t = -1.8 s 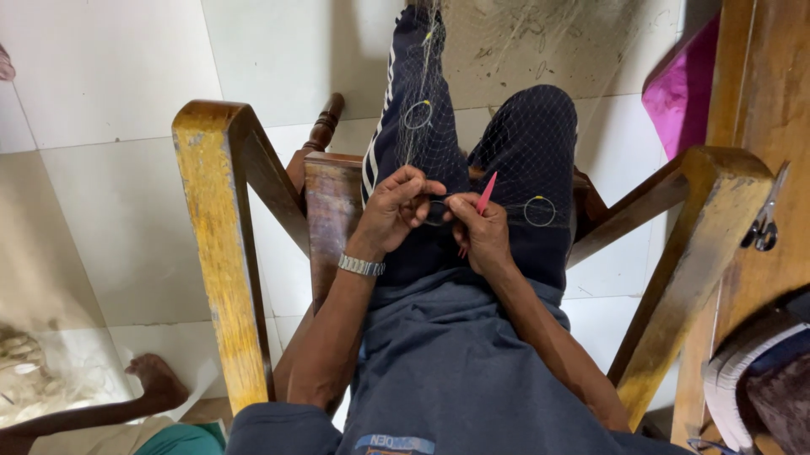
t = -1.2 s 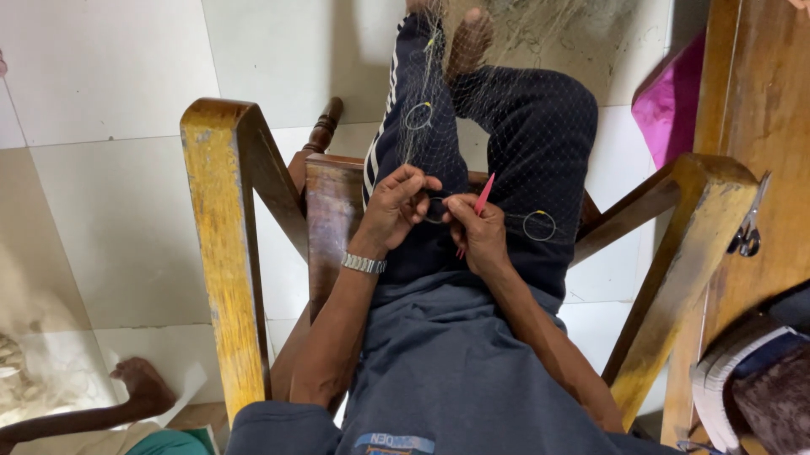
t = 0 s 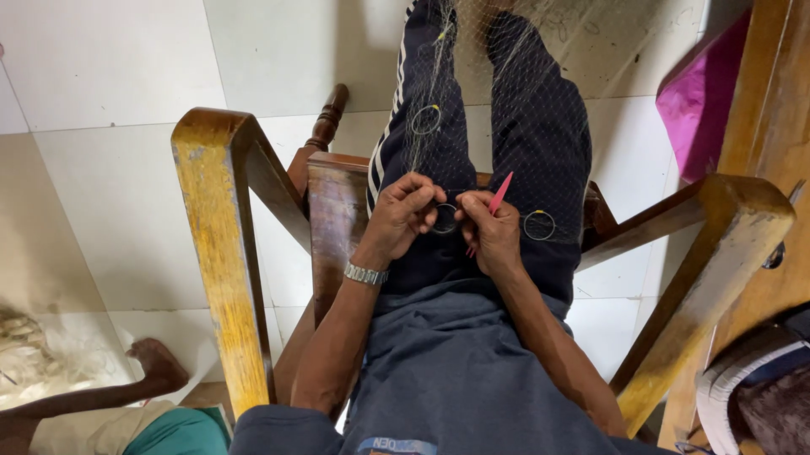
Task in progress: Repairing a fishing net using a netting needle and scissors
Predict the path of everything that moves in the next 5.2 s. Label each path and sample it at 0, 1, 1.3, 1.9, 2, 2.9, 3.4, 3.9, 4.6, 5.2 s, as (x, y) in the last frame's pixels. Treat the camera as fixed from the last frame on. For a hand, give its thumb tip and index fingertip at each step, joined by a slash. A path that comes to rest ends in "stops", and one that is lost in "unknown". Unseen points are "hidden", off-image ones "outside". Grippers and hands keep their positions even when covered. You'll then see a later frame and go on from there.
pink netting needle: (490, 214) (483, 205) (487, 211) (497, 256) (498, 250) (453, 276) stops
black-handled scissors: (782, 234) (782, 234) (782, 234) (782, 234) (782, 234) (782, 234) (777, 232) (729, 281) (486, 262) (481, 244)
fine fishing net with rings: (478, 139) (474, 139) (472, 140) (474, 145) (472, 141) (492, 117) (493, 111) (482, 144) (459, 142) (458, 136)
left hand: (431, 189)/(431, 189) (436, 195)/(435, 197) (428, 187)/(428, 190) (439, 197)/(435, 185) (437, 201)/(432, 191) (433, 203)/(426, 193) (431, 201)/(426, 191) (447, 204)/(435, 199) (427, 193)/(415, 182) (427, 184)/(432, 180)
right hand: (465, 197)/(460, 197) (457, 188)/(453, 186) (465, 195)/(461, 194) (499, 260)/(495, 249) (503, 257)/(499, 248) (733, 328)/(711, 312) (764, 249)/(776, 243) (722, 285)/(722, 287) (477, 308)/(469, 268) (475, 282)/(470, 256)

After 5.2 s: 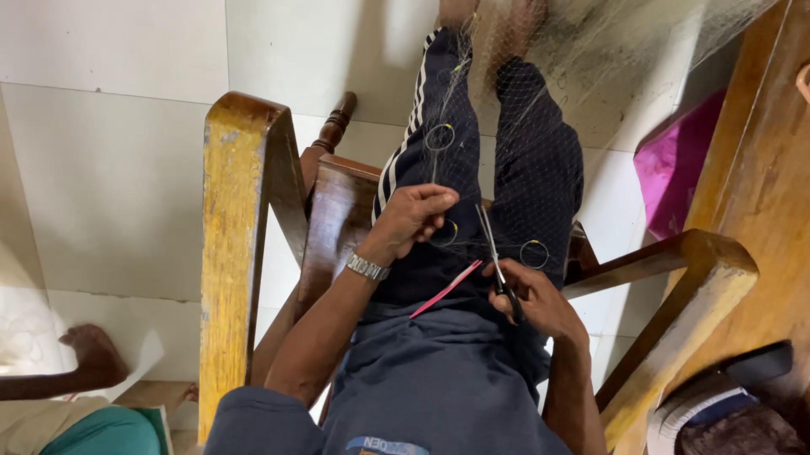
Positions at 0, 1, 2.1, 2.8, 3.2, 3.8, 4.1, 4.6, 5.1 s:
black-handled scissors: (496, 263) (472, 267) (469, 249) (458, 235) (456, 236) (464, 254) (468, 264) (463, 249) (462, 240)
fine fishing net with rings: (487, 158) (482, 166) (484, 147) (477, 151) (472, 151) (474, 155) (471, 155) (464, 156) (463, 154)
left hand: (452, 198)/(454, 196) (441, 195)/(439, 205) (438, 186)/(438, 187) (437, 194)/(437, 194) (431, 192)/(432, 191) (431, 192)/(431, 191) (425, 189)/(426, 189) (426, 204)/(426, 190) (427, 210)/(428, 179)
right hand: (488, 298)/(482, 273) (461, 304)/(460, 284) (466, 276)/(456, 265) (452, 251)/(444, 250) (451, 251)/(444, 249) (455, 274)/(450, 269) (455, 298)/(463, 273) (472, 288)/(461, 257) (464, 276)/(462, 251)

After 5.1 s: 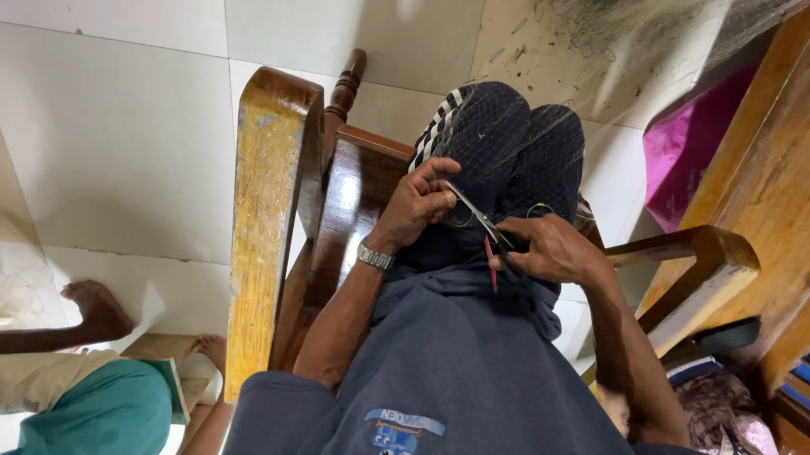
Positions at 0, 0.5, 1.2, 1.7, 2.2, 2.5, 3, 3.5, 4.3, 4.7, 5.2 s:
black-handled scissors: (487, 227) (488, 224) (568, 215) (535, 163) (548, 175) (541, 165) (544, 167) (542, 172) (547, 187) (548, 187) (539, 193)
left hand: (456, 198)/(458, 166) (458, 199)/(460, 160) (449, 179)/(452, 153) (448, 182)/(457, 169) (449, 178)/(453, 166) (452, 181)/(457, 169) (452, 180)/(454, 167) (456, 189)/(457, 175) (457, 200)/(453, 182) (489, 182)/(492, 184) (455, 184)/(457, 185)
right hand: (490, 265)/(488, 240) (487, 262)/(489, 240) (535, 246)/(545, 209) (490, 173)/(523, 152) (505, 179)/(537, 167) (493, 171)/(524, 160) (488, 178)/(520, 168) (492, 188)/(519, 174) (494, 202)/(521, 188) (495, 203)/(523, 191) (487, 207)/(516, 194)

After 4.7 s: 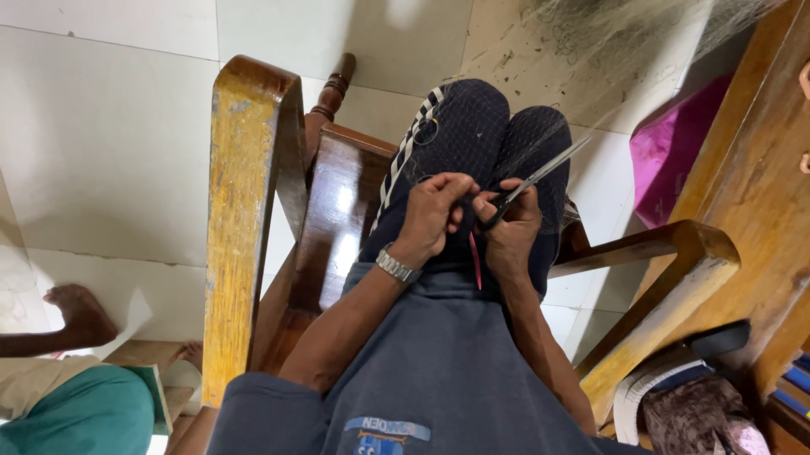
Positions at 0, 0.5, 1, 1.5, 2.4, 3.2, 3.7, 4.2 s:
black-handled scissors: (526, 183) (517, 189) (515, 168) (531, 188) (504, 279) (499, 289) hidden hidden
fine fishing net with rings: (481, 142) (478, 148) (474, 148) (474, 150) (489, 161) (488, 165) (498, 159) (501, 161)
left hand: (468, 179)/(472, 182) (435, 181)/(437, 182) (433, 185)/(438, 188) (437, 188)/(438, 191) (430, 185)/(432, 191) (431, 189)/(434, 194) (432, 190)/(435, 195) (434, 184)/(436, 188)
right hand: (475, 200)/(502, 188) (467, 204)/(495, 191) (462, 177)/(493, 168) (478, 192)/(509, 186) (517, 312)/(526, 297) (517, 320)/(520, 315) (499, 176)/(472, 171) (490, 206)/(484, 203)

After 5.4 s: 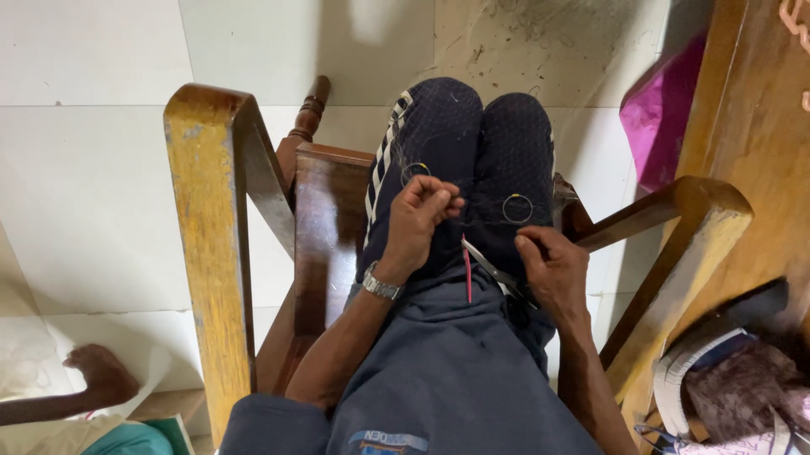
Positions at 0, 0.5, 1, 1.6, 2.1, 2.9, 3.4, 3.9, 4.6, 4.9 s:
black-handled scissors: (499, 277) (499, 277) (499, 277) (499, 277) (499, 277) (497, 274) (550, 289) (509, 231) (492, 215) (491, 212)
left hand: (446, 193)/(441, 189) (454, 170)/(452, 162) (469, 156)/(469, 154) (461, 166)/(457, 155) (451, 176)/(450, 172) (450, 177)/(448, 176) (450, 174)/(449, 175) (456, 176)/(454, 175) (463, 181)/(464, 180) (465, 185)/(465, 186)
right hand: (518, 235)/(518, 229) (485, 135)/(489, 137) (492, 179)/(492, 178) (492, 181)/(491, 179) (478, 185)/(479, 182) (513, 306)/(517, 271) (558, 330)/(545, 300) (510, 273)/(512, 262) (488, 251)/(499, 254) (487, 249)/(499, 253)

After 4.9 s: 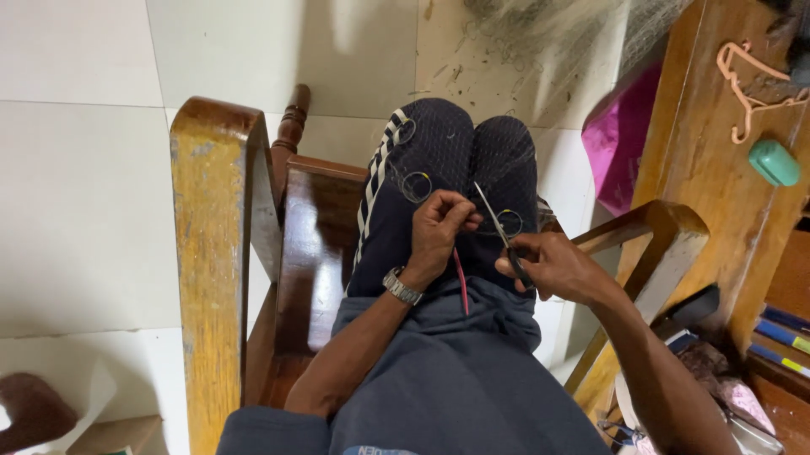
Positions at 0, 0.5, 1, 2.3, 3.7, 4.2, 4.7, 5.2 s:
black-handled scissors: (501, 233) (501, 235) (501, 237) (519, 252) (505, 230) (506, 234) stops
right hand: (495, 267)/(504, 270) (500, 269)/(507, 265) (504, 275)/(505, 262) (528, 292)/(531, 262) (526, 266)/(539, 250) (537, 258)/(538, 245) (528, 270)/(548, 253) (535, 269)/(546, 247)

